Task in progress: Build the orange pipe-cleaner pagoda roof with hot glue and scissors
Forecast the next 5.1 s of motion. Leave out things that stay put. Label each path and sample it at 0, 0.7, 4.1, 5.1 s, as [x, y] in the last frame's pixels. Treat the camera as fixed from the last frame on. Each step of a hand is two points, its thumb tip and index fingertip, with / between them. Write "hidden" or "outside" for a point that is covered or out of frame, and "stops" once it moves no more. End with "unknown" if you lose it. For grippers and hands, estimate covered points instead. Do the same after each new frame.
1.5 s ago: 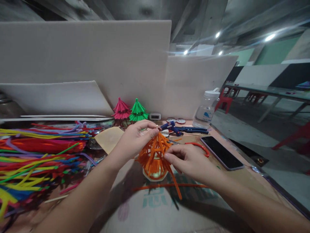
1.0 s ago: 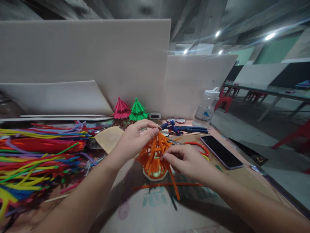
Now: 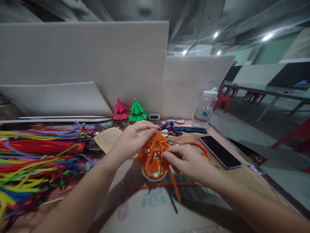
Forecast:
orange pipe-cleaner pagoda: [154, 155] [155, 155] hidden [155, 148]
red and yellow scissors: [199, 149] [199, 149] [202, 166] [200, 167]
short orange pipe cleaner: [173, 181] [171, 180] hidden [160, 202]
right hand: [163, 153]/[172, 166] [174, 140]/[176, 150] [193, 179]/[189, 166] [189, 179]/[193, 170]

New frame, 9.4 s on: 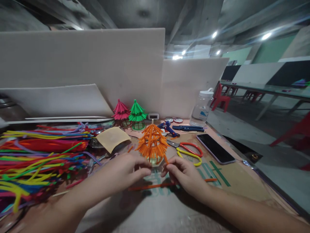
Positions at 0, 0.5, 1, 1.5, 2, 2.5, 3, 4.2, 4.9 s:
blue hot glue gun: [168, 127] [168, 127] [168, 127] [169, 128] [167, 125] [184, 117] [187, 126] [179, 136] [178, 137]
short orange pipe cleaner: [166, 160] [160, 165] [144, 160] hidden hidden hidden hidden hidden hidden
left hand: [149, 171]/[152, 172] [155, 157]/[156, 162] [142, 140]/[145, 140] [143, 117]/[141, 125] [145, 116]/[144, 121] [145, 114]/[144, 120] [144, 117]/[145, 116] [152, 119]/[154, 121] [152, 119]/[154, 122]
right hand: [165, 164]/[166, 170] [162, 170]/[163, 178] [169, 163]/[171, 173] [173, 130]/[174, 125] [165, 130]/[167, 128] [175, 123]/[173, 121] [179, 133]/[179, 135] [171, 142]/[176, 142] [170, 142]/[176, 143]

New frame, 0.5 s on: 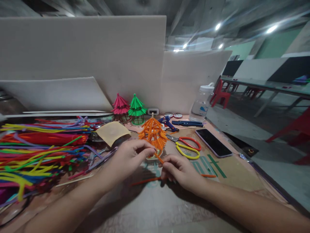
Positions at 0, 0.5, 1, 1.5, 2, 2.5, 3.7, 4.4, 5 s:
blue hot glue gun: [167, 122] [167, 122] [168, 123] [166, 120] [183, 112] [186, 119] [178, 130] stops
short orange pipe cleaner: [159, 158] [143, 153] hidden hidden hidden hidden hidden hidden hidden
left hand: [154, 150]/[155, 155] [141, 133]/[145, 133] [143, 110]/[140, 119] [145, 110]/[143, 115] [144, 108]/[143, 114] [143, 111]/[144, 110] [152, 113]/[153, 115] stops
right hand: [161, 163]/[161, 170] [168, 156]/[169, 165] [172, 125]/[173, 120] [164, 125]/[166, 124] [174, 117]/[172, 116] [178, 127]/[178, 129] [170, 136]/[175, 136] stops

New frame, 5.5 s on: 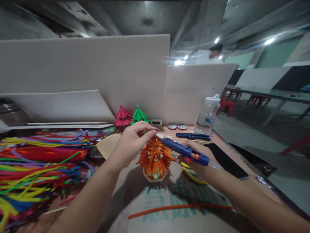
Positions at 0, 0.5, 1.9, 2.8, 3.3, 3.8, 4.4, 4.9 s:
blue hot glue gun: [184, 151] [184, 151] [185, 154] [185, 155] [185, 156] [185, 155] [185, 159] [182, 136]
left hand: [157, 131]/[158, 134] [157, 131]/[158, 134] [154, 131]/[155, 132] [155, 131]/[156, 132] [155, 131]/[156, 132] [154, 131]/[156, 133] [155, 131]/[155, 133] [138, 116]/[143, 122]
right hand: [176, 156]/[181, 155] [177, 156]/[180, 155] [177, 164]/[182, 158] [178, 165]/[181, 158] [177, 164]/[182, 159] [178, 164]/[183, 160] [181, 169]/[183, 163] [180, 140]/[179, 142]

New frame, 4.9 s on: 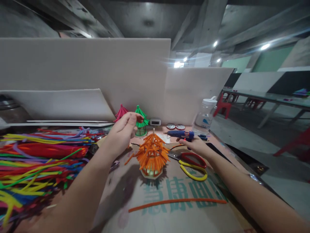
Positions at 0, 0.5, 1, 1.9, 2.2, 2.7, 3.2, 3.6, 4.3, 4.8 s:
blue hot glue gun: [181, 135] [168, 134] stops
left hand: [140, 115]/[144, 121] [146, 136]/[150, 135] [149, 139]/[151, 133] [142, 125]/[140, 139] [154, 142]/[156, 143] [153, 141]/[154, 147] [151, 129]/[153, 128] [156, 130]/[158, 131] [159, 132]/[160, 134] [159, 132]/[160, 134]
right hand: [179, 139]/[178, 140] [167, 137]/[168, 135] [176, 139]/[176, 135] [161, 159]/[164, 166] [159, 162]/[160, 169] [157, 161]/[159, 169] [162, 146]/[166, 156] [164, 147]/[172, 156] [164, 148]/[172, 157] [164, 149]/[169, 158]

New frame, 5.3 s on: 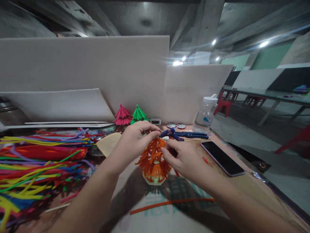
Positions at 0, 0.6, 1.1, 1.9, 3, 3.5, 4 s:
left hand: [160, 132]/[160, 135] [160, 132]/[161, 135] [159, 131]/[160, 133] [158, 132]/[161, 133] [156, 140]/[156, 134] [159, 141]/[158, 137] [157, 139]/[158, 138]
right hand: [163, 149]/[169, 157] [162, 149]/[170, 158] [163, 159]/[170, 172] [162, 161]/[165, 173] [171, 150]/[176, 162] [165, 139]/[167, 144] [160, 142]/[162, 145]

